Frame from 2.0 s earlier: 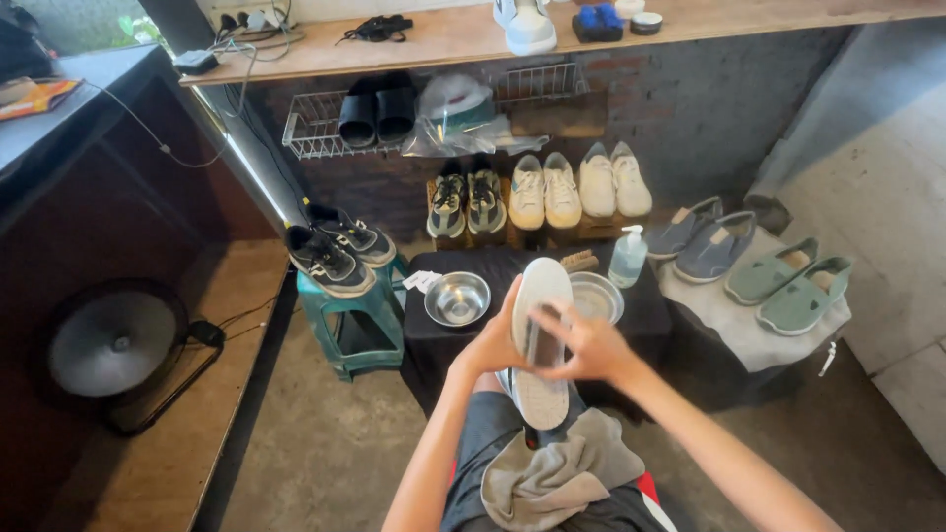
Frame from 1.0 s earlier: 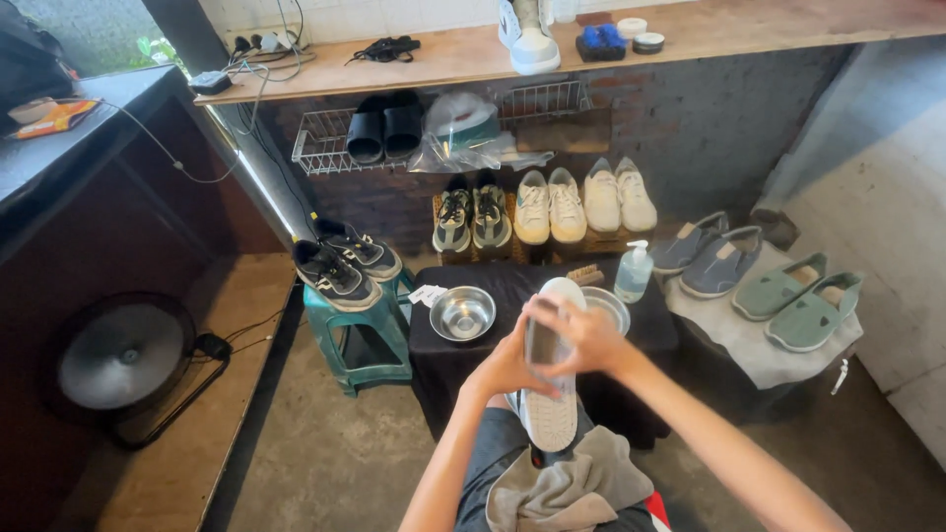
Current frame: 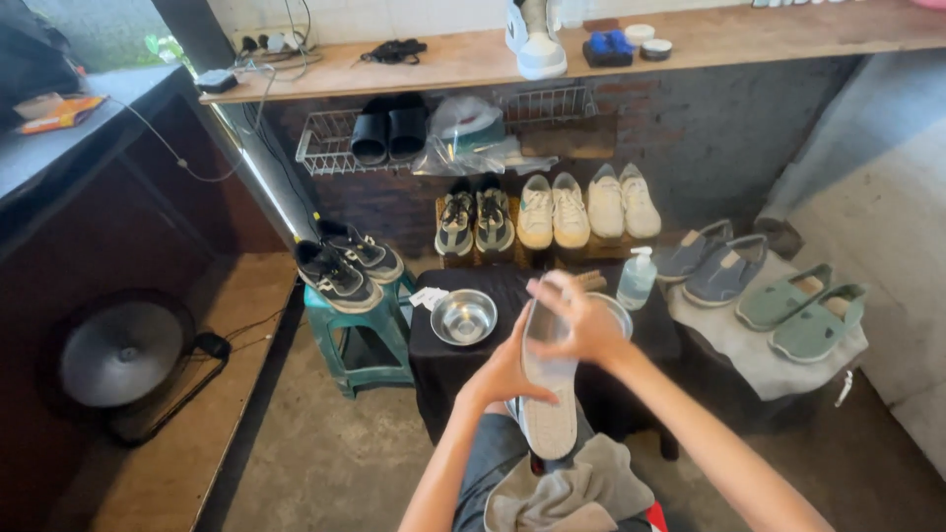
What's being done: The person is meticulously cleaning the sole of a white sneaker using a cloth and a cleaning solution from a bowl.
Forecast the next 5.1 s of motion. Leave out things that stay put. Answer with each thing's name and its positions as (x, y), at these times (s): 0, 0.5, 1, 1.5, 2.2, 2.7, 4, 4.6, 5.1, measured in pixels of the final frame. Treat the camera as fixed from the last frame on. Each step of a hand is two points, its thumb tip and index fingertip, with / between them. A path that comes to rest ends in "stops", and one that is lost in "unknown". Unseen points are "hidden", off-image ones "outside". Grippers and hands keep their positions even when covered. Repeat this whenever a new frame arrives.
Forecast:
dark brown scrubbing brush: (550, 316) (553, 277) (575, 287) (581, 305) (568, 350) (579, 324) (577, 338) (601, 287) (579, 304)
left hand: (557, 406)/(529, 300) (564, 406)/(536, 301) (564, 402)/(536, 295) (556, 392)/(524, 291) (550, 386)/(516, 284) stops
right hand: (528, 349)/(529, 287) (533, 299)/(550, 253) (554, 295)/(579, 255) (556, 326)/(579, 275) (556, 381)/(551, 322) (564, 360)/(570, 302) (564, 373)/(562, 310) (580, 310)/(600, 255) (556, 330)/(575, 272)

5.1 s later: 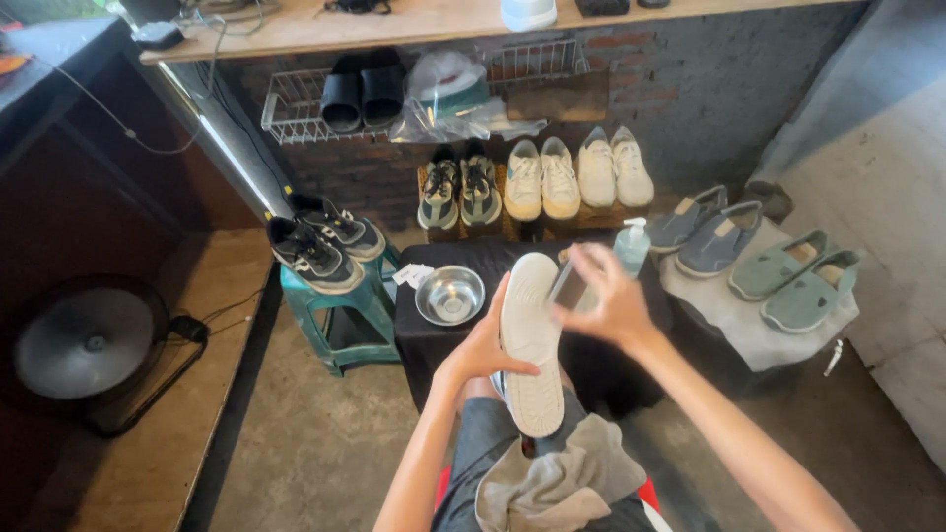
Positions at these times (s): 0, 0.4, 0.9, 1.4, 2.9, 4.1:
dark brown scrubbing brush: (571, 284) (559, 308) (559, 300) (560, 277) (568, 249) (588, 265)
left hand: (540, 373)/(508, 265) (544, 375)/(515, 263) (547, 376)/(519, 266) (547, 380)/(520, 270) stops
right hand: (546, 311)/(566, 250) (536, 341)/(548, 277) (538, 333)/(547, 274) (535, 297)/(564, 243) (546, 266)/(571, 225) (562, 273)/(591, 245)

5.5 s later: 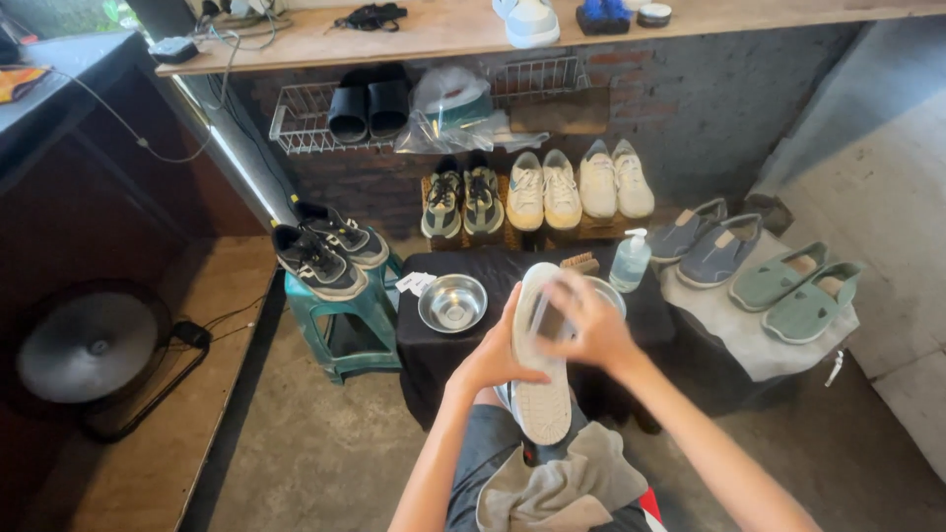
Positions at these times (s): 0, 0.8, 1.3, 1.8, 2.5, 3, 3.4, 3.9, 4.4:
dark brown scrubbing brush: (553, 315) (577, 317) (549, 322) (573, 318) (566, 322) (558, 320) (577, 310) (550, 318) (547, 326)
right hand: (528, 340)/(541, 284) (547, 322)/(594, 295) (515, 330)/(563, 296) (542, 321)/(592, 298) (533, 323)/(584, 297) (525, 326)/(576, 292) (548, 311)/(599, 287) (517, 323)/(568, 291) (514, 329)/(563, 301)

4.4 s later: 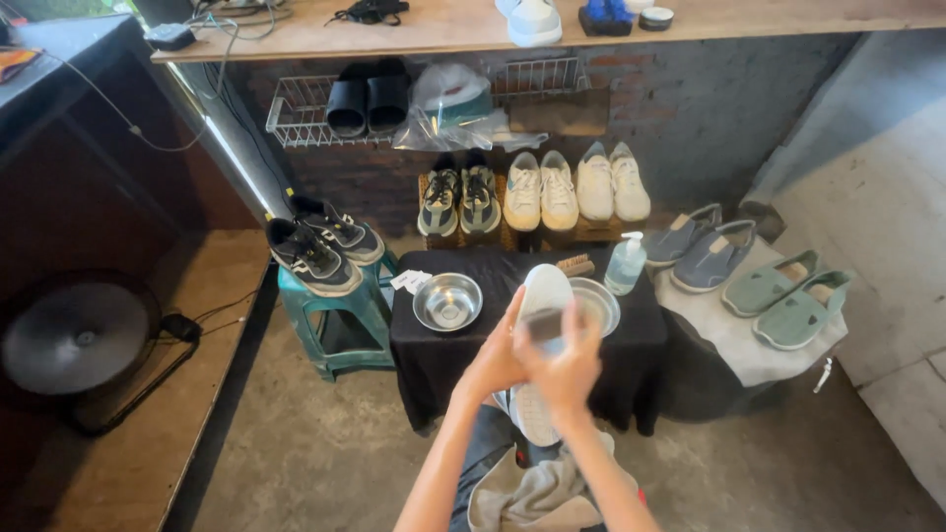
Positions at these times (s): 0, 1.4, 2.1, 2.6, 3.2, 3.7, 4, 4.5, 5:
dark brown scrubbing brush: (548, 325) (566, 315) (595, 287) (578, 316) (563, 334) (592, 283) (597, 281) (572, 308) (598, 269)
left hand: (546, 373)/(527, 281) (553, 379)/(525, 285) (552, 379)/(527, 284) (554, 377)/(527, 283) (554, 376)/(531, 283) (554, 384)/(532, 289) (554, 386)/(534, 290) (567, 381)/(551, 290) (554, 388)/(538, 292)
right hand: (516, 327)/(566, 301) (538, 329)/(576, 282) (569, 297)/(608, 262) (551, 334)/(584, 284) (537, 356)/(561, 300) (570, 290)/(606, 253) (573, 290)/(611, 255) (543, 320)/(579, 273) (572, 280)/(606, 240)

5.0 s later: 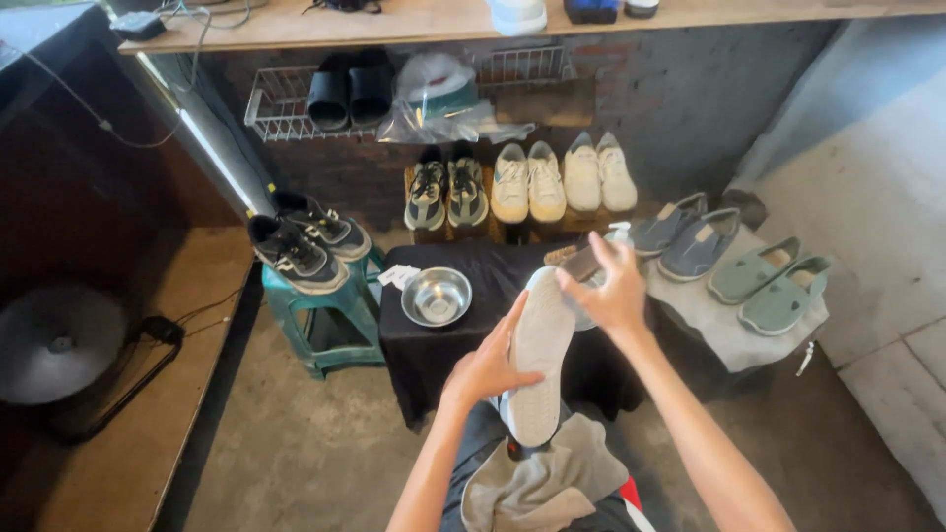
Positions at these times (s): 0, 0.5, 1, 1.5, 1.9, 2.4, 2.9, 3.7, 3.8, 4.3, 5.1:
white sneaker: (538, 358) (528, 355) (527, 356) (530, 358) (535, 359) (528, 356) (526, 353) (516, 345) stops
dark brown scrubbing brush: (582, 263) (537, 297) (539, 275) (530, 299) (538, 256) (571, 261) (575, 285) (545, 335) (558, 310) (541, 382) (527, 371)
left hand: (542, 386)/(523, 289) (538, 376)/(511, 283) (537, 378)/(510, 284) (539, 378)/(511, 283) (548, 387)/(514, 289) (535, 380)/(508, 286) (535, 374)/(507, 282) (520, 368)/(486, 278) (521, 369)/(488, 278) (519, 320)/(497, 274) (511, 318)/(497, 271)
right hand: (557, 275)/(590, 234) (511, 321)/(530, 260) (513, 293)/(539, 237) (507, 331)/(513, 266) (518, 288)/(532, 230) (549, 272)/(572, 240) (546, 301)/(580, 249) (532, 371)/(533, 307) (535, 338)/(555, 280) (528, 413)/(530, 351) (510, 407)/(514, 340)

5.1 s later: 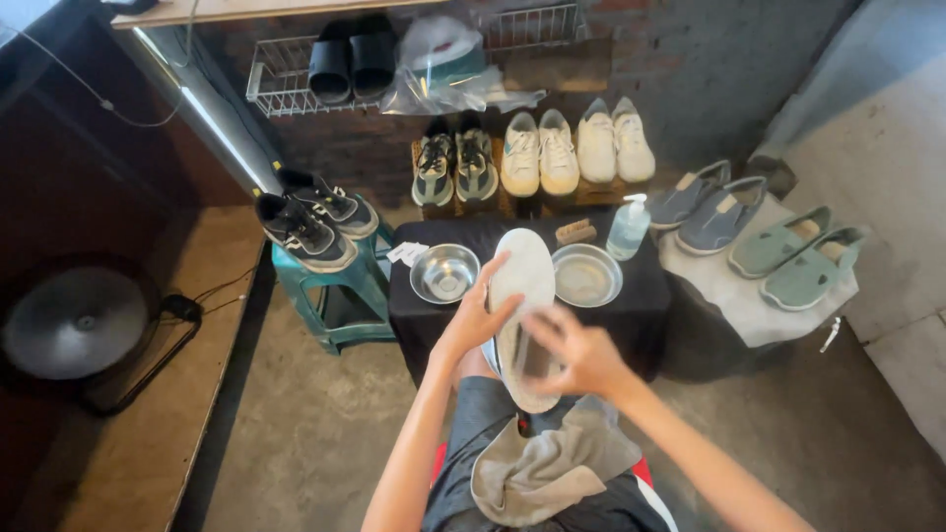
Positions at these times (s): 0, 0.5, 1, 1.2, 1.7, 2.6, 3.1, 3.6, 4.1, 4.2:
dark brown scrubbing brush: (537, 350) (551, 308) (538, 323) (518, 349) (543, 326) (537, 378) (537, 348) (536, 391) (546, 343) (538, 395)
left hand: (520, 297)/(505, 247) (524, 297)/(515, 249) (522, 296)/(512, 247) (524, 296)/(514, 247) (523, 297)/(513, 250) (543, 290)/(537, 242) (539, 282)/(531, 236) stops
right hand: (519, 386)/(522, 319) (523, 330)/(553, 272) (511, 352)/(539, 291) (489, 376)/(515, 315) (520, 356)/(544, 291) (540, 413)/(516, 352) (522, 393)/(517, 322) (537, 416)/(510, 351) (527, 379)/(532, 311) (531, 429)/(518, 362)

